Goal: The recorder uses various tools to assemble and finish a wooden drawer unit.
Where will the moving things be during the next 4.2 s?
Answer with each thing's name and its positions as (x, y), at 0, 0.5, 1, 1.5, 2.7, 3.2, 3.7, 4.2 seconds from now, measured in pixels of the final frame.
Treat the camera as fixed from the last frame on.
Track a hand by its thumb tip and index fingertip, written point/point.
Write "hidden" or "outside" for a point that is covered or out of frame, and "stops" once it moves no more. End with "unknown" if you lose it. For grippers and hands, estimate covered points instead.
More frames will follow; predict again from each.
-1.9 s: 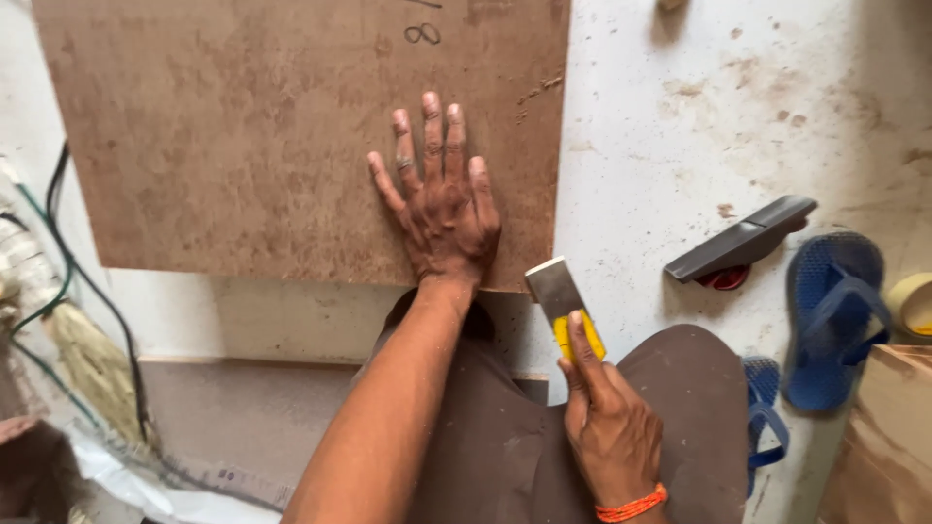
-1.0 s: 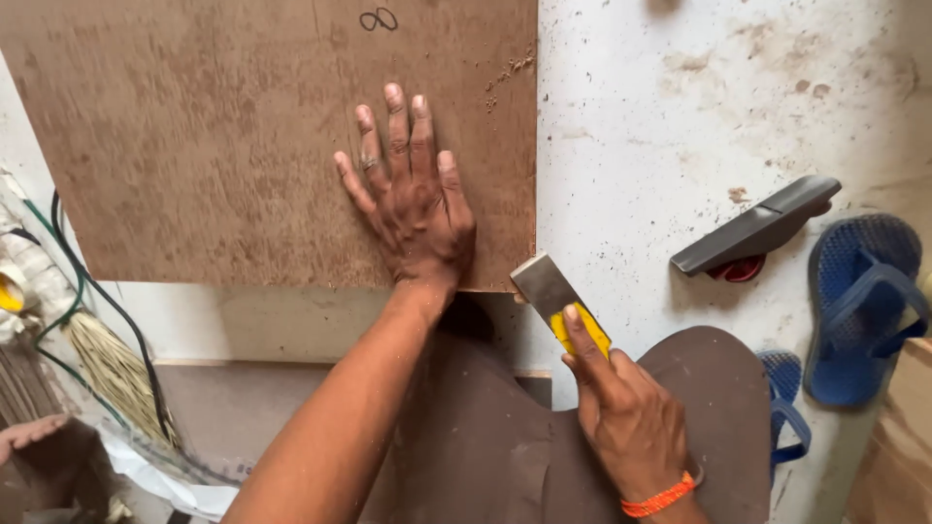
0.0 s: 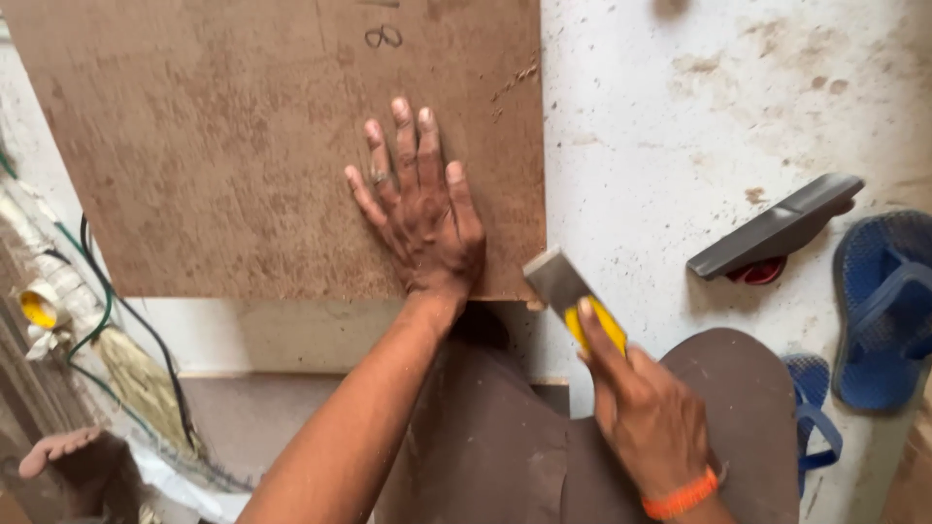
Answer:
wide chisel with yellow neck and dark handle: (597, 330) (592, 319) (584, 310) (598, 315) (594, 276) (596, 267) (586, 241) (592, 282)
right hand: (587, 366)/(584, 307) (581, 356)/(579, 299) (577, 342)/(573, 281) (582, 341)/(578, 281) (579, 312)/(572, 248) (582, 304)/(576, 238) (575, 280)/(570, 213) (579, 318)/(577, 252)

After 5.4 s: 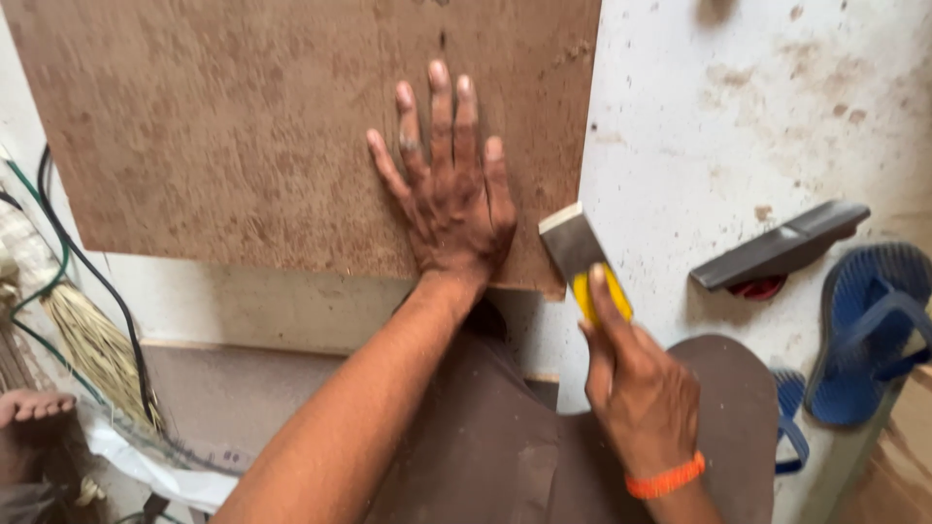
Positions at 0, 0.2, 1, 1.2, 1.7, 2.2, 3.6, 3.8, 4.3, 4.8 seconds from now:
wide chisel with yellow neck and dark handle: (603, 298) (607, 309) (611, 285) (609, 278) (619, 268) (618, 280) (617, 256) stops
right hand: (586, 336)/(597, 276) (591, 336)/(598, 273) (592, 323)/(602, 257) (595, 313)/(603, 249) (597, 310)/(607, 246) (599, 307)/(607, 243) (600, 295)/(602, 229) (596, 291)/(604, 227) stops

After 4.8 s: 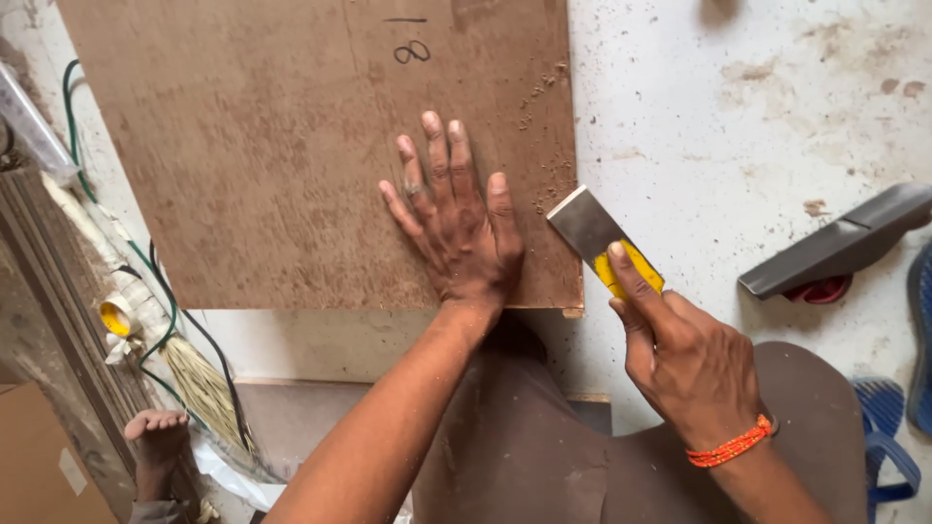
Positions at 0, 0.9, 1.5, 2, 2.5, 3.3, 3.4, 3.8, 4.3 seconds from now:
wide chisel with yellow neck and dark handle: (631, 274) (629, 268) (623, 248) (619, 252) (747, 340) (668, 370) (624, 345) (606, 322) (604, 329)
left hand: (497, 176)/(453, 119) (499, 175)/(454, 119) (502, 174)/(457, 118) (500, 173)/(454, 117) (607, 226)/(545, 143) (513, 240)/(466, 182) (470, 190)/(408, 140) (477, 172)/(417, 128) (478, 162)/(415, 121)
right hand: (614, 308)/(615, 239) (613, 302)/(609, 234) (609, 289)/(612, 217) (603, 282)/(603, 210) (721, 350)/(772, 272) (657, 394)/(684, 333) (614, 371)/(632, 312) (591, 355)/(601, 292) (590, 353)/(602, 289)

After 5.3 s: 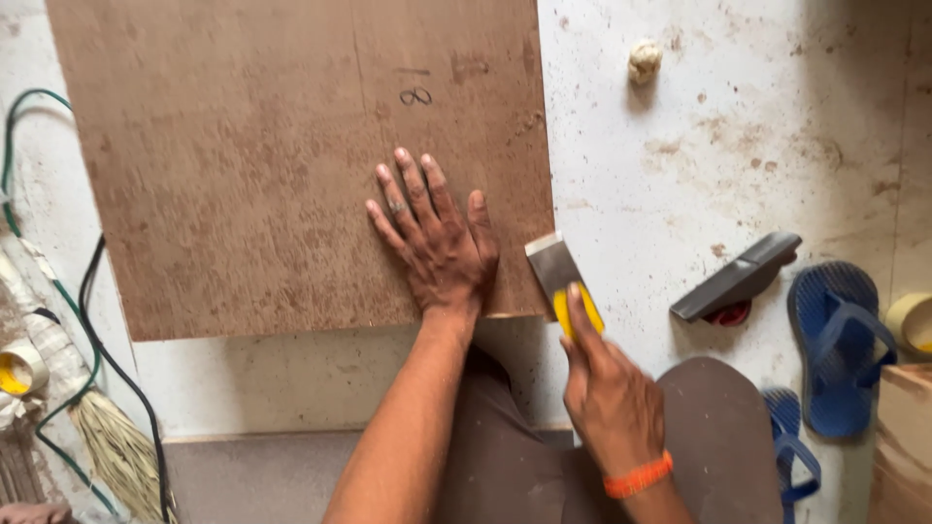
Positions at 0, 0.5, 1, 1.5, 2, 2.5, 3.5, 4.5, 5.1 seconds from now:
wide chisel with yellow neck and dark handle: (580, 314) (582, 315) (572, 301) (570, 279) (568, 287) (569, 281) (563, 259) (641, 194) (816, 335)
left hand: (475, 197)/(421, 159) (475, 200)/(422, 162) (473, 201)/(420, 163) (473, 198)/(421, 160) (471, 200)/(419, 161) (470, 200)/(417, 162) (468, 200)/(414, 164) (498, 195)/(438, 146) (653, 244)/(609, 195)
right hand: (569, 350)/(577, 288) (571, 344)/(578, 284) (567, 337)/(572, 275) (561, 323)/(569, 261) (555, 319)/(564, 259) (557, 306)/(564, 244) (555, 293)/(560, 231) (607, 216)/(639, 157) (790, 348)/(838, 316)

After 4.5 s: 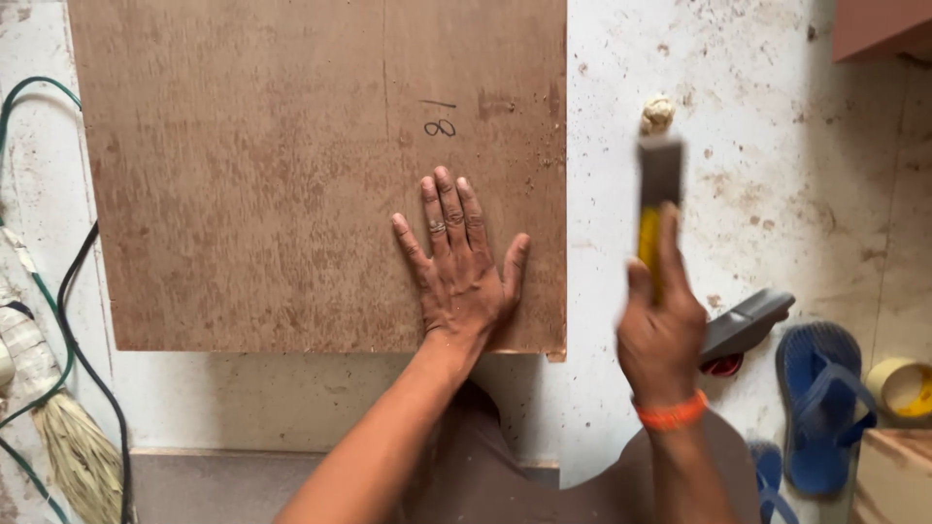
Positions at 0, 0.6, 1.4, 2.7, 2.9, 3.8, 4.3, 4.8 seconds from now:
wide chisel with yellow neck and dark handle: (655, 247) (809, 394) (661, 422) (607, 407) (604, 411) (601, 407) (599, 390) (597, 387)
left hand: (512, 233)/(457, 180) (662, 296)/(622, 244) (585, 399)/(567, 340) (503, 250)/(462, 209) stops
right hand: (621, 265)/(656, 211) (785, 406)/(830, 376) (648, 441)/(668, 386) (596, 440)/(605, 383) (595, 441)/(604, 385) (590, 433)/(598, 376) (589, 426)/(596, 371) (587, 423)/(594, 367)

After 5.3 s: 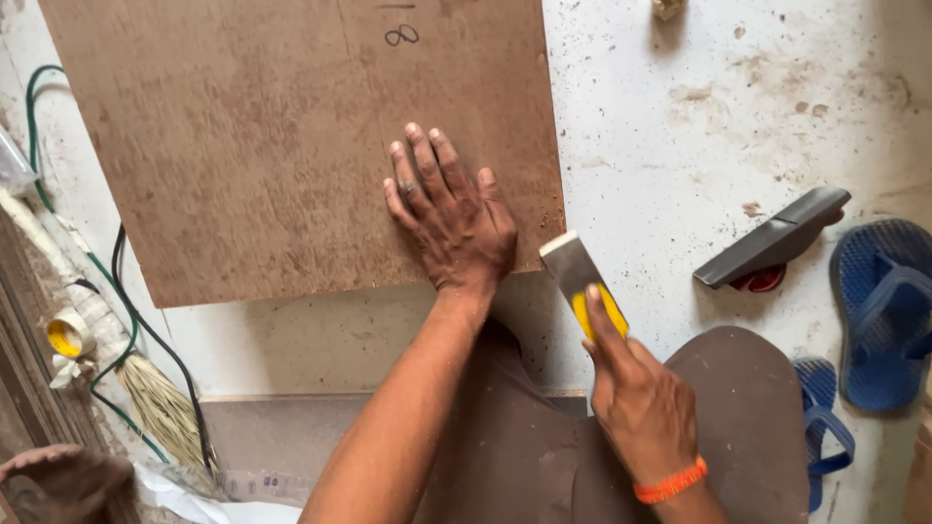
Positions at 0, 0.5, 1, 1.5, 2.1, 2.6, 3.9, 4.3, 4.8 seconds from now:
wide chisel with yellow neck and dark handle: (601, 316) (601, 314) (592, 279) (711, 302) (840, 327) (704, 235) (622, 195) stops
grey and red hand plane: (772, 240) (772, 240) (772, 240) (772, 240) (772, 240) (772, 240) (709, 308) (606, 319) (590, 296)
left hand: (482, 176)/(427, 131) (481, 175)/(427, 130) (483, 178)/(428, 134) (514, 178)/(441, 137) (596, 314)/(551, 260) (588, 311)/(561, 256) (466, 172)/(398, 137) (465, 167)/(400, 132) (465, 164)/(400, 130)
right hand: (591, 349)/(592, 289) (587, 340)/(590, 279) (585, 316)/(587, 255) (692, 325)/(724, 269) (817, 346)/(861, 294) (675, 252)/(727, 212) (716, 322)/(655, 244) (610, 311)/(641, 243) (549, 313)/(578, 244)

